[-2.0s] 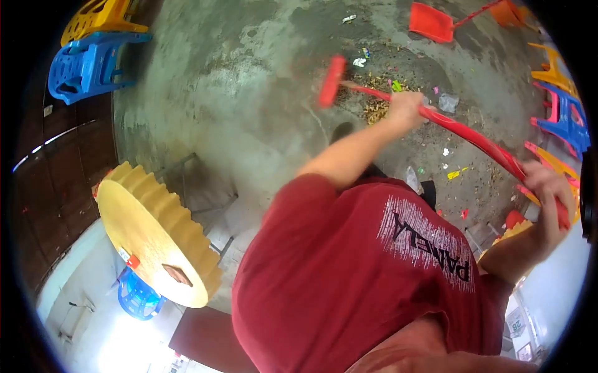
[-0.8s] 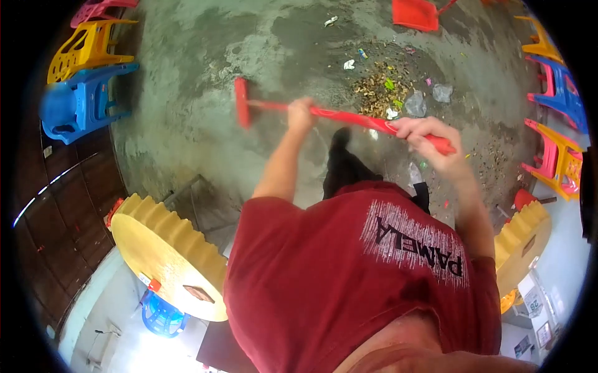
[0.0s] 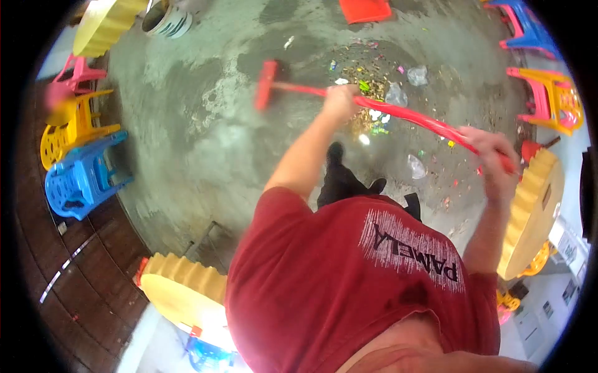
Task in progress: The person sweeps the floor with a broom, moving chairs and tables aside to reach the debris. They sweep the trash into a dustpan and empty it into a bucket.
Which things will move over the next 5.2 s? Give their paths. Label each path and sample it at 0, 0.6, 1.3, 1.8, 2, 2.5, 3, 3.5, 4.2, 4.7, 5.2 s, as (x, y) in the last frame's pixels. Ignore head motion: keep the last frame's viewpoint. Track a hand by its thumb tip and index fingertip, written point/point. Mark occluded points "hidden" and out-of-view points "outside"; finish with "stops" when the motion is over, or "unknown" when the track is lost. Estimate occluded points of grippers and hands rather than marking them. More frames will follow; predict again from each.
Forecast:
red broom: (369, 103) (382, 86) (469, 193) (451, 319) (443, 333) (470, 291) (503, 287) (502, 293) (495, 297) (511, 265) (503, 282)
left hand: (362, 103)/(354, 99) (358, 79)/(351, 74) (438, 162)/(435, 152) (434, 296)/(438, 287) (428, 311)/(433, 305) (458, 278)/(459, 275) (490, 279)/(492, 276) (486, 284)/(490, 280) (477, 286)/(481, 281) (498, 253)/(499, 246) (488, 274)/(490, 267)
right hand: (483, 145)/(478, 145) (468, 142)/(467, 135) (512, 278)/(508, 274) outside outside (473, 311)/(473, 315) (504, 312)/(502, 315) (507, 328)/(501, 328) (502, 334)/(497, 336) (514, 293)/(514, 297) (504, 315)/(503, 317)

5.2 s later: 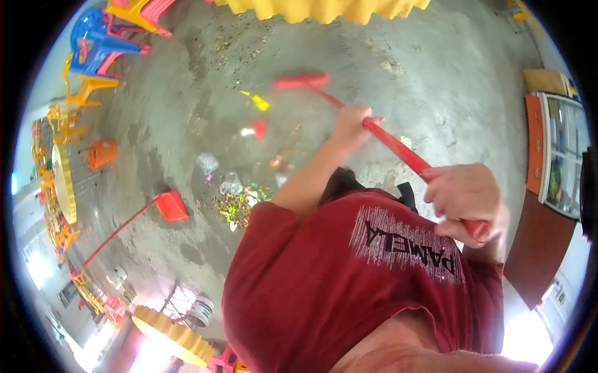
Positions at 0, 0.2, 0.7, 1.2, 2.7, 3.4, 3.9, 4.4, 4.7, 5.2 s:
red broom: (376, 129) (387, 182) (292, 176) (132, 141) (76, 126) (71, 121) (66, 95) (82, 77) (75, 61) (86, 37)
left hand: (384, 124)/(365, 126) (388, 167)/(371, 165) (300, 156)/(292, 160) (159, 132)/(156, 134) (95, 119)/(96, 123) (84, 119)/(83, 120) (86, 86)/(86, 87) (102, 72)/(102, 73) (99, 55)/(98, 58) (103, 29)/(102, 31)
right hand: (434, 230)/(453, 217) (476, 277)/(477, 262) (478, 198)/(456, 188) (106, 108)/(115, 103) (57, 112)/(58, 110) (62, 116)/(60, 117) (41, 98)/(42, 97) (60, 79)/(61, 80) unknown

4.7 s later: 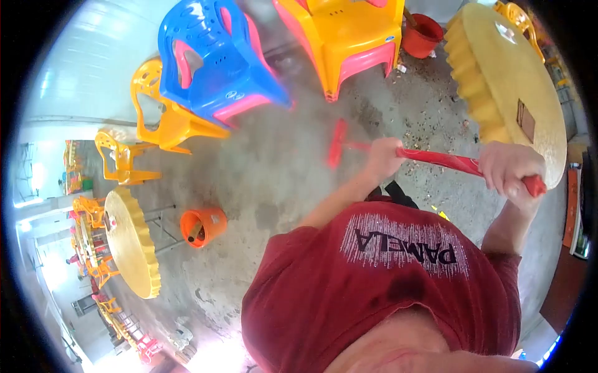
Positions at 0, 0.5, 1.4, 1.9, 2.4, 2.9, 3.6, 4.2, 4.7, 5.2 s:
red broom: (416, 155) (308, 53) (394, 86) (433, 130) (438, 133) (418, 74) (416, 34) (405, 28) hidden hidden
left hand: (404, 153)/(396, 153) (318, 58)/(312, 59) (396, 115)/(390, 114) (422, 138)/(418, 135) (422, 142)/(427, 112) (286, 103)/(284, 95) (269, 159)/(268, 162) (285, 186)/(284, 189) (241, 205)/(245, 206) (254, 251)/(256, 250)
right hand: (515, 200)/(510, 192) (332, 74)/(338, 70) (433, 23)/(444, 50) (492, 168)/(485, 167) (549, 160)/(540, 174) outside/(489, 6) outside outside outside/(333, 3) (345, 1)/(358, 11)

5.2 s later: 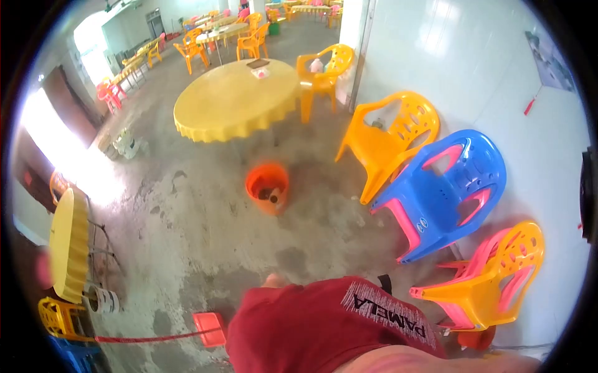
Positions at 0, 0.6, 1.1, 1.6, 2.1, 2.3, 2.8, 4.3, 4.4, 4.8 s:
red broom: hidden (464, 368) (440, 371) outside outside (467, 369) (484, 360) outside (475, 372) (485, 368)
left hand: (283, 282)/(282, 282) (339, 272)/(339, 269) (337, 279)/(336, 275) (362, 287)/(360, 281) (486, 283)/(482, 280) (476, 286)/(475, 283) (414, 250)/(407, 249) (494, 280)/(490, 283) (491, 270)/(490, 267) (495, 266)/(490, 263)
right hand: (514, 325)/(507, 329) (512, 349)/(504, 354) outside unknown

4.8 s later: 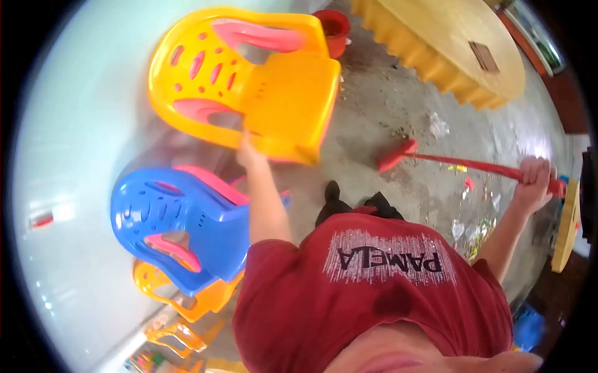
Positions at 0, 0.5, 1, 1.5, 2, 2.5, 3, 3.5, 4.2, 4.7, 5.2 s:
red broom: (467, 163) (506, 186) (525, 178) (446, 61) (437, 55) (399, 41) (331, 14) (255, 31) (259, 35) (264, 36) (240, 34)
stack of yellow and pink plastic chairs: (252, 90) (255, 116) (232, 51) stops
red bucket with a bamboo pipe: (332, 33) (332, 33) (332, 33) (332, 33) (332, 33) (332, 33) (332, 33) (332, 33) (331, 12) outside outside
left hand: (246, 129)/(244, 132) (244, 188)/(242, 181) (356, 148)/(341, 135) (430, 77)/(418, 74) (434, 80)/(422, 79) (376, 57)/(368, 58) (325, 11)/(321, 13) (244, 27)/(244, 29) (236, 25)/(242, 29) (239, 16)/(248, 22) (237, 33)/(234, 33)
right hand: (543, 160)/(540, 179) (561, 195)/(554, 207) unknown

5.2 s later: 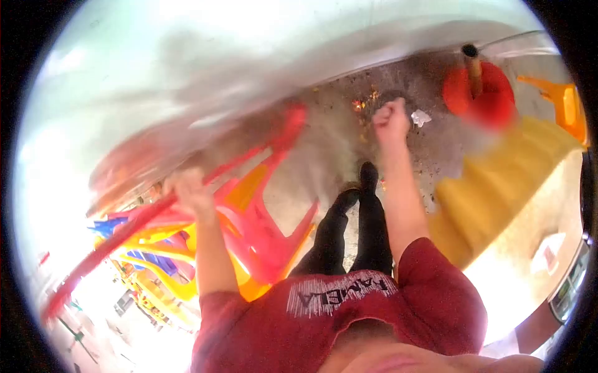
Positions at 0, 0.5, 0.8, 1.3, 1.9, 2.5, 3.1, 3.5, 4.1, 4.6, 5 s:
red broom: (182, 193) outside outside (238, 244) (317, 355) (363, 363) (393, 345) (392, 344) (358, 346) (344, 353) (363, 353)
left hand: (181, 178)/(175, 179) (366, 252)/(344, 253) (361, 277)/(345, 281) (239, 191)/(231, 188) (381, 266)/(352, 261) (414, 282)/(392, 271) (434, 256)/(422, 245) (433, 241)/(420, 229) (402, 247)/(382, 239) (387, 267)/(365, 261) (402, 265)/(378, 257)

